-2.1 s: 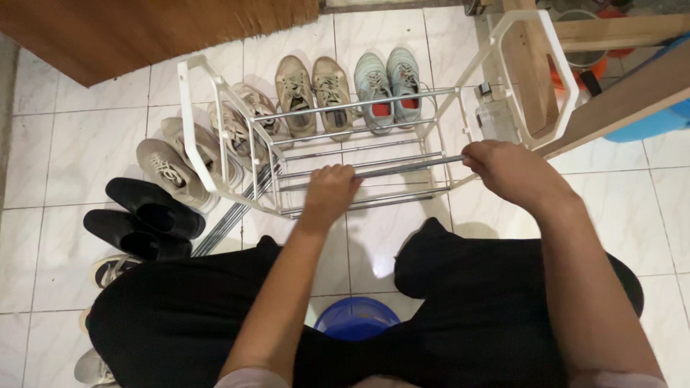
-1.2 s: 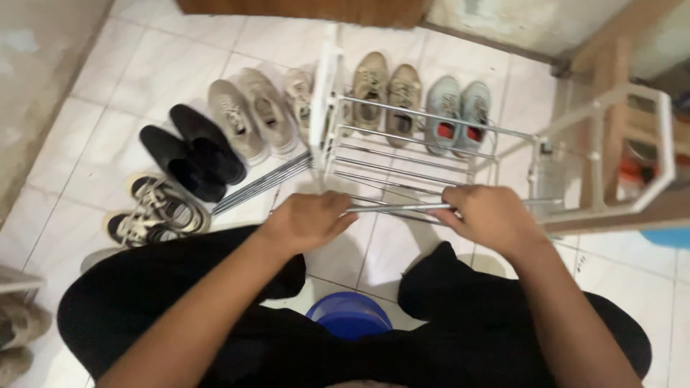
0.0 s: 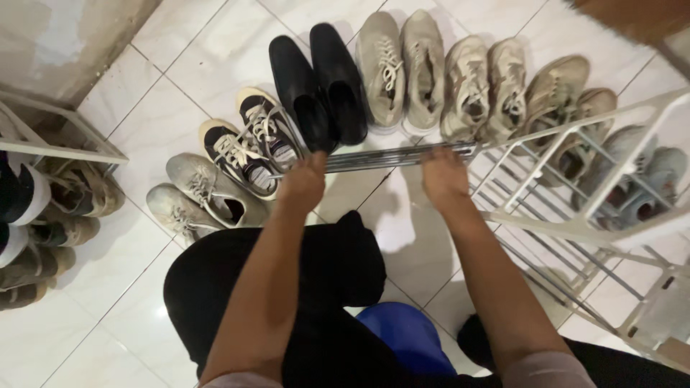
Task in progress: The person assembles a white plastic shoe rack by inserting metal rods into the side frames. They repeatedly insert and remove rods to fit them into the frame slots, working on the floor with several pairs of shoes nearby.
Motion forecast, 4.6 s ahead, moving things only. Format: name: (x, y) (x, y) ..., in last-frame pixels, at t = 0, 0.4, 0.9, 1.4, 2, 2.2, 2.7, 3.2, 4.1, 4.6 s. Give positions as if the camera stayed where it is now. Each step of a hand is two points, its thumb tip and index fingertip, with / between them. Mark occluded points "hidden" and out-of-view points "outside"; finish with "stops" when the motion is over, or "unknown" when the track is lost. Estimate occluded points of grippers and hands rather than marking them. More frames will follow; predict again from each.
white plastic shoe rack: (577, 221) (577, 221) (577, 221) (577, 221) (577, 221) (577, 221) (577, 221) (552, 232) (538, 243) (535, 249)
metal rod: (383, 164) (399, 166) (398, 162) (399, 163) hidden hidden hidden hidden hidden hidden
metal rod: (673, 204) (673, 204) (673, 204) (673, 204) (673, 204) (673, 204) (673, 204) (673, 204) (630, 250) (632, 260)
left hand: (316, 173)/(315, 160) (344, 176)/(346, 176) (351, 167)/(351, 162) (355, 168)/(357, 162) (407, 176)/(405, 166) (442, 205)/(436, 194) (528, 265)/(532, 251) (545, 189)/(551, 147) (571, 157)/(549, 146) (548, 157)/(531, 144)
right hand: (430, 169)/(427, 159) (449, 167)/(448, 163) (436, 166)/(437, 159) (431, 172)/(430, 160) (434, 236)/(436, 232) (496, 251)/(500, 249) (528, 275)/(534, 259) (517, 291)/(523, 289) (562, 174)/(555, 176) (557, 162)/(540, 174)

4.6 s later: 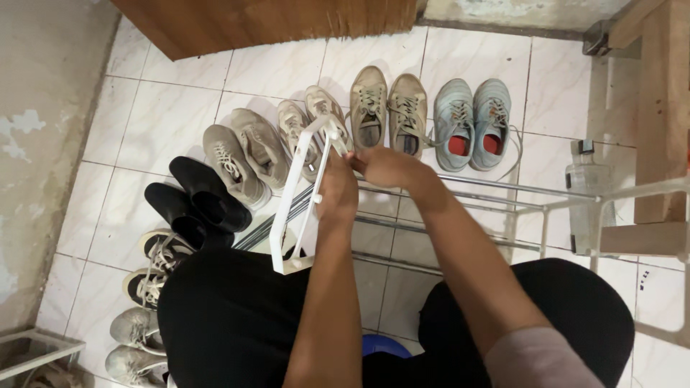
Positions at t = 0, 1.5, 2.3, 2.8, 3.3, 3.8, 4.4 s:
white plastic shoe rack: (437, 210) (435, 216) (437, 213) (429, 212) (437, 214) (473, 210) (477, 198)
metal rod: (474, 181) (477, 191) (474, 195) (471, 189) (467, 180) (490, 174) (488, 155)
left hand: (346, 154)/(336, 151) (345, 147)/(346, 154) (340, 144)/(343, 149) (333, 140)/(332, 148) (343, 149)/(336, 145) (404, 190)/(390, 155) (490, 205)/(496, 169)
right hand: (346, 156)/(355, 166) (345, 153)/(359, 165) (355, 159)/(363, 166) (351, 182)/(357, 182) (360, 156)/(364, 145) (419, 182)/(415, 167) (588, 269)/(599, 249)

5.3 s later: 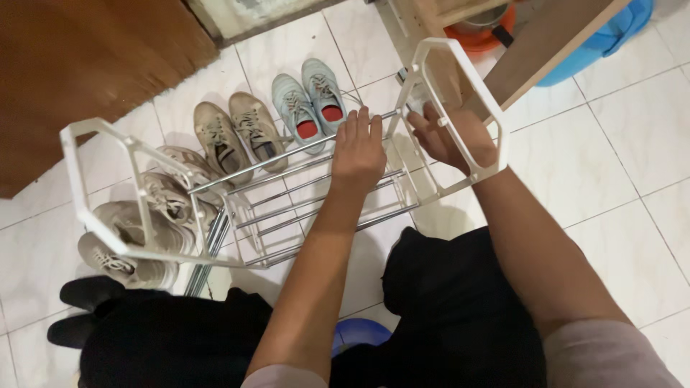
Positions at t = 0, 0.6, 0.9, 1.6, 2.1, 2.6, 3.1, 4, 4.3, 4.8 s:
white plastic shoe rack: (313, 183) (309, 195) (311, 200) (309, 202) (311, 184) stops
metal rod: (296, 151) (289, 159) (290, 172) (277, 172) (265, 183) (302, 212) (272, 200) (89, 364) (116, 328) (174, 300)
left hand: (374, 142)/(373, 116) (387, 125)/(384, 122) (391, 124)/(383, 130) (393, 145)/(378, 142) (386, 186)/(368, 181) (360, 217)/(341, 204) (167, 241)/(186, 237) outside outside (142, 367)/(138, 369)
right hand: (418, 134)/(417, 119) (395, 122)/(406, 121) (394, 120)/(400, 122) (403, 123)/(410, 122) (568, 65)/(551, 76) (346, 205)/(328, 169) (311, 190)/(321, 174) (139, 316)/(140, 303) (166, 252)/(160, 247) (208, 250)/(209, 245)

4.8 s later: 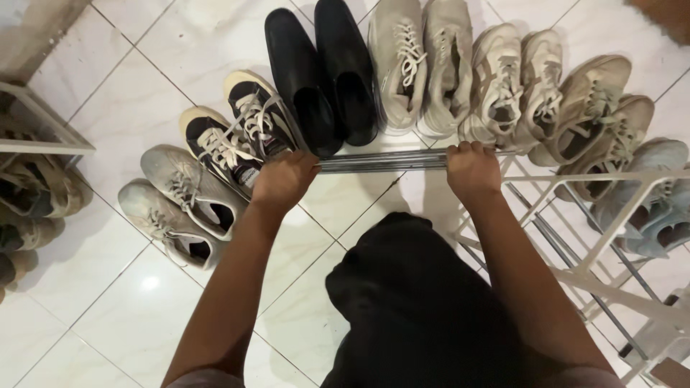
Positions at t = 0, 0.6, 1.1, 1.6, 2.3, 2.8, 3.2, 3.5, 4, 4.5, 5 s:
white plastic shoe rack: (582, 248) (582, 248) (582, 248) (582, 248) (582, 248) (582, 248) (582, 248) (582, 248) (582, 248) (582, 264) (589, 271)
metal rod: (394, 160) (393, 164) (398, 186) (397, 207) (401, 169) (400, 168) hidden hidden hidden hidden hidden
metal rod: (581, 328) (581, 328) (581, 328) (581, 328) (581, 328) (581, 328) (581, 328) (581, 328) (581, 328) (570, 299) (585, 310)
left hand: (318, 171)/(313, 165) (317, 172)/(320, 170) (323, 182)/(326, 174) (336, 210)/(338, 208) (329, 182)/(335, 167) (344, 188)/(338, 167) (367, 170)/(360, 163) (417, 144)/(400, 133) (511, 241)/(509, 205) (526, 230)/(510, 205) (554, 236)/(527, 214)
right hand: (457, 163)/(457, 158) (448, 159)/(451, 157) (444, 170)/(442, 159) (426, 210)/(424, 203) (420, 163)/(418, 157) (418, 170)/(416, 160) (429, 170)/(432, 158) (458, 174)/(465, 159) (571, 286)/(578, 277) (508, 253)/(513, 237) (514, 244)/(531, 230)

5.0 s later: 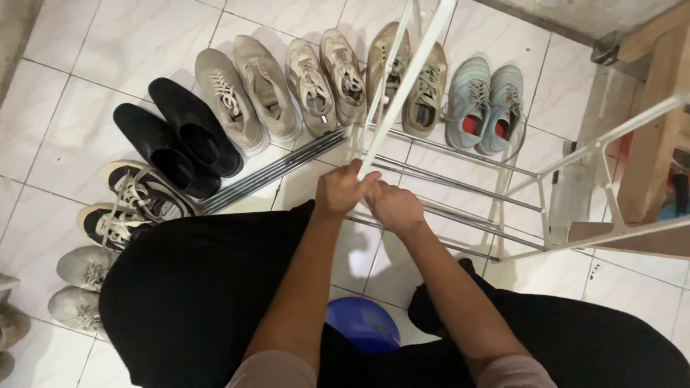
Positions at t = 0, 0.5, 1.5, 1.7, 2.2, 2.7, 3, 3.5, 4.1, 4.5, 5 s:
white plastic shoe rack: (453, 189) (451, 205) (457, 201) (449, 193) (447, 200) (440, 198) (435, 197) (443, 205) (446, 210) (446, 208) (452, 218)
metal rod: (453, 218) (449, 234) (457, 232) (460, 218) (455, 221) (447, 217) (442, 222) (447, 231) (443, 238) (447, 235) (445, 248)
left hand: (378, 175)/(358, 169) (373, 180)/(358, 173) (373, 175)/(365, 175) (368, 170)/(361, 176) (367, 173)/(355, 166) (349, 166)/(354, 179) (348, 166)/(353, 176) (358, 170)/(359, 176) (354, 177)/(358, 180) (357, 177)/(359, 172) (358, 181)/(362, 178)
right hand: (369, 195)/(377, 179) (361, 192)/(363, 202) (371, 200)/(379, 202) (369, 196)/(379, 199) (423, 226)/(434, 204) (377, 203)/(389, 191) (369, 198)/(389, 201) (385, 204)/(388, 193) (369, 194)/(394, 209) (366, 210)/(377, 199) (370, 193)/(378, 217)

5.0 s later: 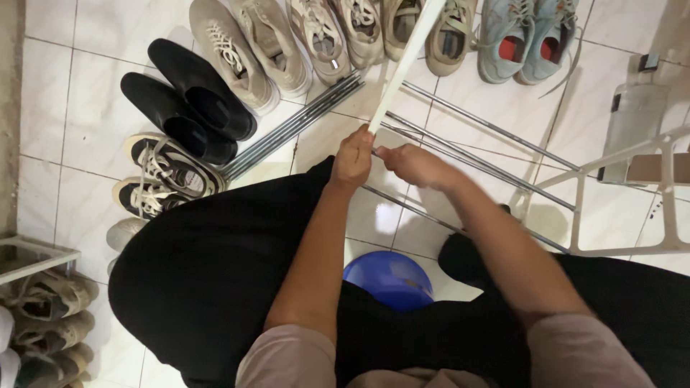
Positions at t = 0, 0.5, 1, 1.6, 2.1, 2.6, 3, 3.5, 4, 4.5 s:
white plastic shoe rack: (480, 167) (463, 147) (477, 154) (482, 152) (481, 150) (495, 143) (492, 144) (485, 132) (485, 126) (480, 123)
metal rod: (471, 202) (465, 183) (474, 187) (482, 182) (469, 190) (475, 193) (471, 191) (460, 177) (458, 172) (445, 177)
left hand: (366, 134)/(371, 130) (344, 110)/(358, 122) (362, 123)/(365, 128) (375, 140)/(369, 127) (376, 146)/(364, 147) (458, 187)/(462, 182) (469, 195)/(467, 192) (471, 188)/(457, 184) (526, 211)/(544, 197) (541, 213)/(525, 205)
right hand: (380, 148)/(391, 173) (369, 156)/(392, 164) (382, 160)/(390, 152) (468, 182)/(486, 189) (459, 179)/(470, 192) (475, 196)/(480, 180) (546, 198)/(528, 201) (563, 229)/(581, 223) (570, 201)/(572, 201) (571, 196)/(555, 198)

